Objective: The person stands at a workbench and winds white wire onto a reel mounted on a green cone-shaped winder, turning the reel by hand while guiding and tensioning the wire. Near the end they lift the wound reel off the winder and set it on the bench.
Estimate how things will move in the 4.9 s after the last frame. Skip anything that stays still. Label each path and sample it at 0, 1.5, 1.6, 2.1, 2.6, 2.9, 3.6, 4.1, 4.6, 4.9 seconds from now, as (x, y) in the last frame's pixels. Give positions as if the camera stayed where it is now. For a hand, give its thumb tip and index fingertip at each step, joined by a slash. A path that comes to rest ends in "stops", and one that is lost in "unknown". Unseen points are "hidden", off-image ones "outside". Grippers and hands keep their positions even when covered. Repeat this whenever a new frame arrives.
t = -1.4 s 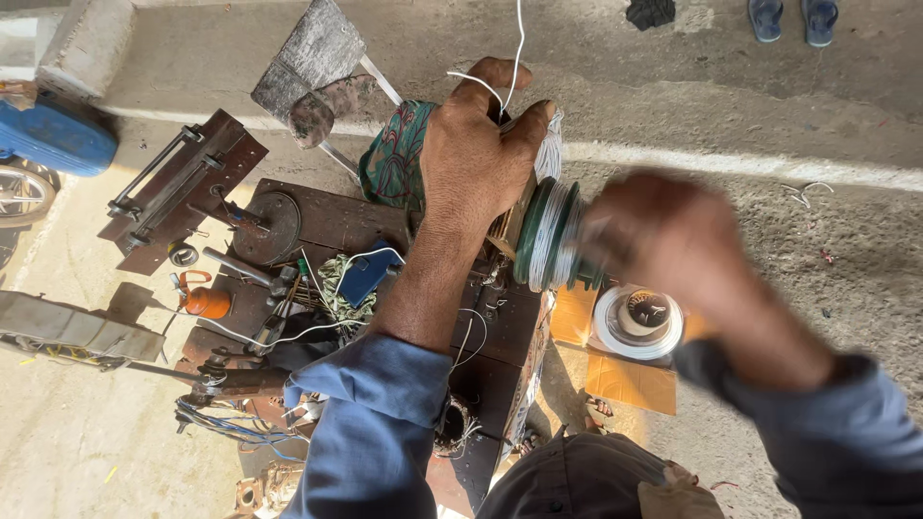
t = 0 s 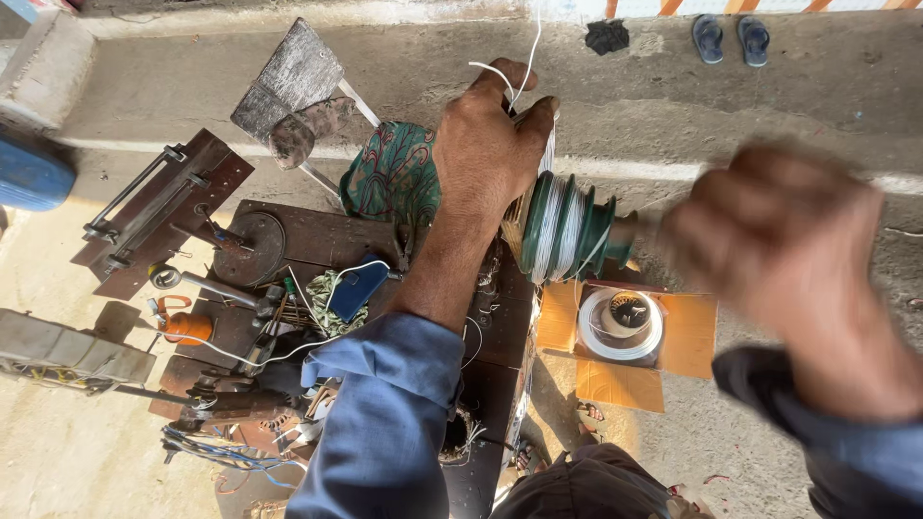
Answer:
white winding wire strand: (613, 238) (570, 291) (561, 312) (589, 252) (584, 192) (574, 281) (570, 286) (603, 208) (585, 253) (578, 257)
left hand: (549, 106)/(527, 84) (537, 109)/(517, 95) (539, 107)/(519, 96) (548, 115)/(519, 98) (547, 118)/(517, 99) (545, 116)/(521, 97) (539, 116)/(518, 101) stops
right hand: (633, 218)/(698, 221) (563, 306)/(564, 304) (557, 342)/(566, 346) (582, 249)/(587, 242) (600, 184)/(619, 184) (569, 296)/(576, 282) (566, 300)/(569, 304) (593, 204)/(603, 208) (615, 266)/(624, 267) (578, 246)/(584, 250)

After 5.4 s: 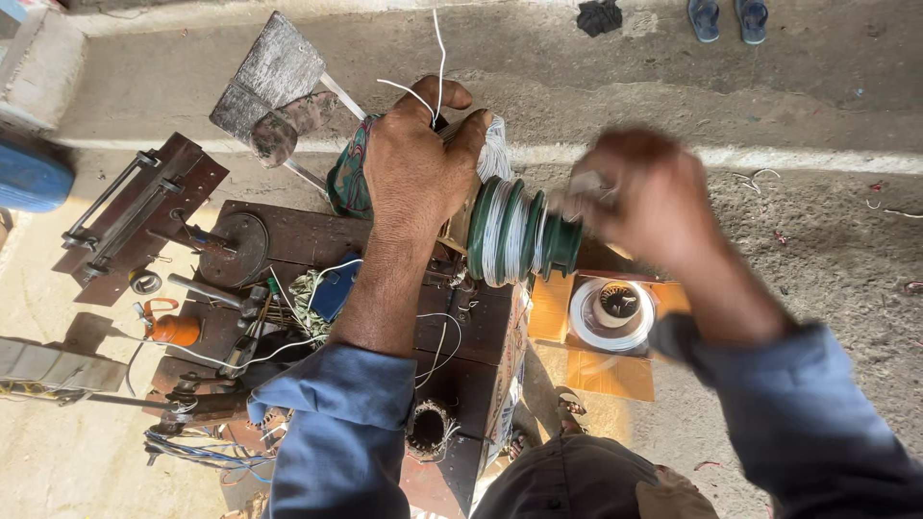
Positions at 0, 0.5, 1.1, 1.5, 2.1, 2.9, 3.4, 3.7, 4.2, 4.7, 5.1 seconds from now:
white winding wire strand: (548, 223) (529, 314) (542, 288) (560, 182) (544, 253) (552, 208) (527, 314) (558, 182) (541, 287) (544, 289) (559, 173)
right hand: (561, 204)/(586, 199) (526, 343)/(541, 344) (538, 300)/(547, 313) (567, 170)/(587, 170) (561, 268)/(568, 260) (564, 193)/(579, 193) (533, 347)/(543, 343) (570, 170)/(583, 174) (549, 313)/(559, 308) (534, 314)/(545, 317) (571, 166)/(589, 170)

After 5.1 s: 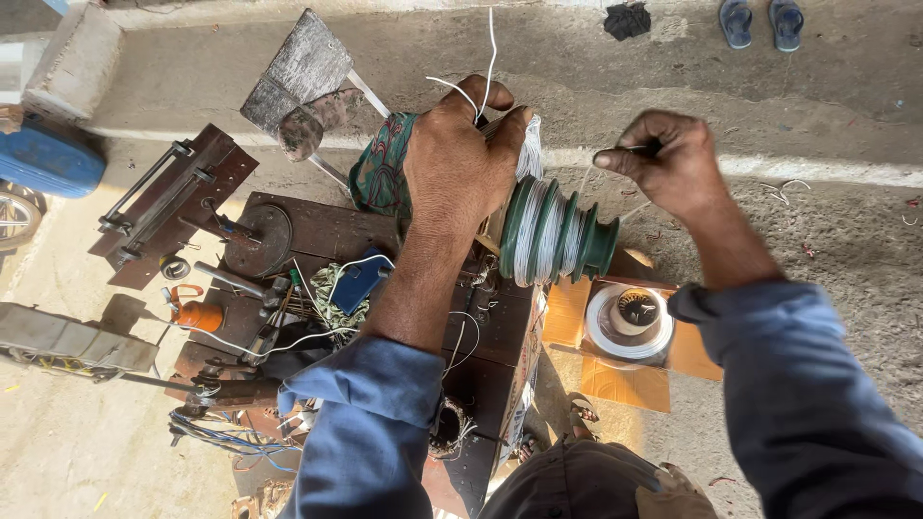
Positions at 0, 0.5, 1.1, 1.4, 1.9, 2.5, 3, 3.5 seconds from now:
white winding wire strand: (587, 177) (559, 305) (551, 322) (589, 185) (558, 305) (544, 325) (570, 278) (597, 191)
right hand: (600, 171)/(618, 175) (574, 324)/(584, 330) (550, 360)/(560, 362) (599, 179)/(614, 187) (563, 339)/(581, 335) (552, 361)/(562, 361) (570, 286)/(580, 290) (600, 188)/(608, 190)

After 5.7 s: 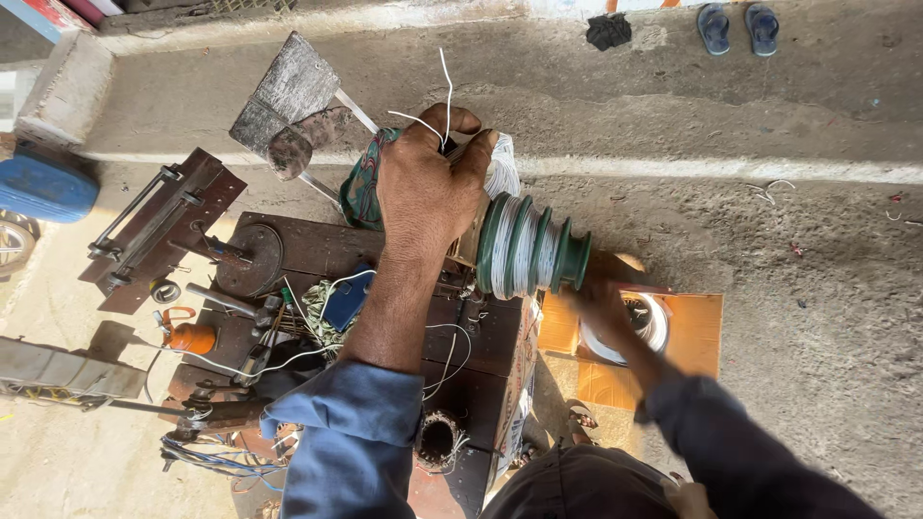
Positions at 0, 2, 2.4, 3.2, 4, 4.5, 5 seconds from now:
white winding wire strand: (554, 285) (562, 261) (556, 258) (573, 194) (568, 256) (561, 205) (540, 325)
right hand: (553, 289)/(561, 289) (568, 255)/(576, 262) (563, 254)/(582, 253) (588, 172)/(601, 179) (566, 257)/(579, 251) (576, 185)/(601, 181) (550, 366)/(556, 361)

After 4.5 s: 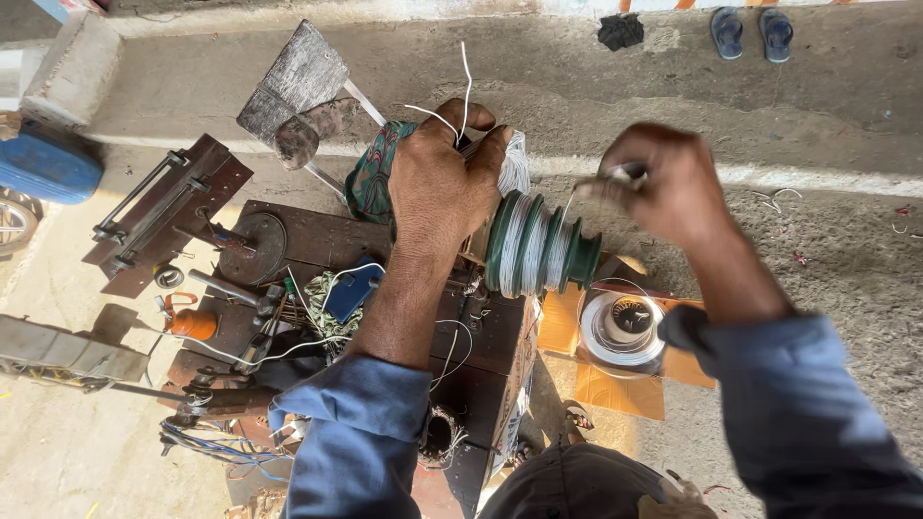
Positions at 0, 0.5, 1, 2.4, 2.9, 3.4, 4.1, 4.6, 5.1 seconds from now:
white winding wire strand: (570, 205) (544, 324) (555, 298) (547, 316) (566, 265) (573, 200) (572, 199) (543, 311) (553, 306)
right hand: (586, 186)/(611, 182) (552, 366)/(559, 361) (559, 312)/(568, 330) (533, 352)/(549, 360) (571, 270)/(576, 270) (583, 179)/(601, 188) (580, 195)/(595, 196) (558, 339)/(561, 326) (549, 326)/(557, 334)

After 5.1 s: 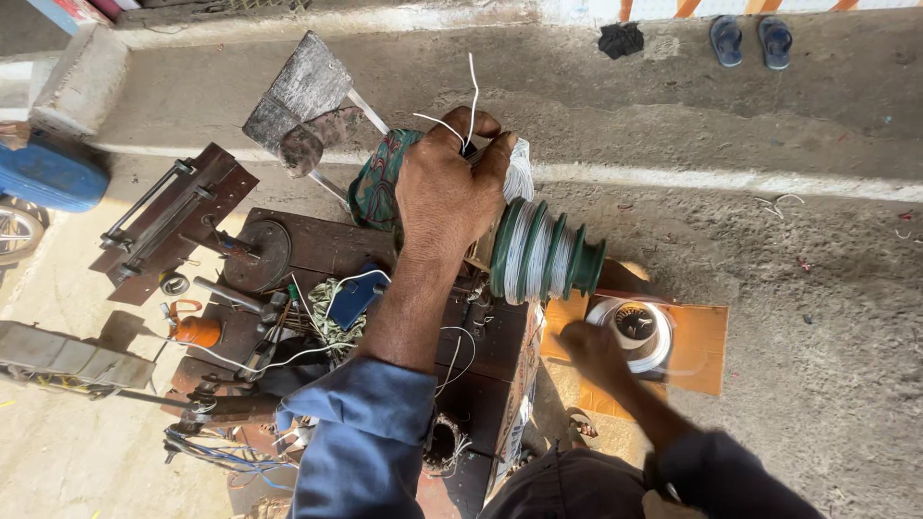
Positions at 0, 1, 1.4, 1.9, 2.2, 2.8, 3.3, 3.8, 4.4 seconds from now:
green stepped cone reel: (544, 254) (544, 254) (544, 254) (544, 254) (544, 254) (544, 254) (544, 254) (544, 254) (561, 239)
white winding wire strand: (557, 313) (558, 270) (563, 295) (575, 197) (558, 307) (568, 270) (572, 210) (540, 338) (602, 293)
left hand: (508, 141)/(493, 136) (507, 139)/(493, 136) (507, 138)/(493, 135) (505, 137)/(491, 136) (507, 140)/(493, 138) (504, 143)/(490, 138) (502, 143)/(490, 141) (509, 140)/(494, 139) (491, 152)/(475, 128)
right hand: (553, 333)/(560, 341) (576, 261)/(591, 255) (566, 295)/(570, 308) (584, 187)/(602, 191) (549, 327)/(555, 332) (571, 273)/(575, 275) (584, 197)/(600, 201) (545, 374)/(554, 376) (600, 221)/(601, 219)

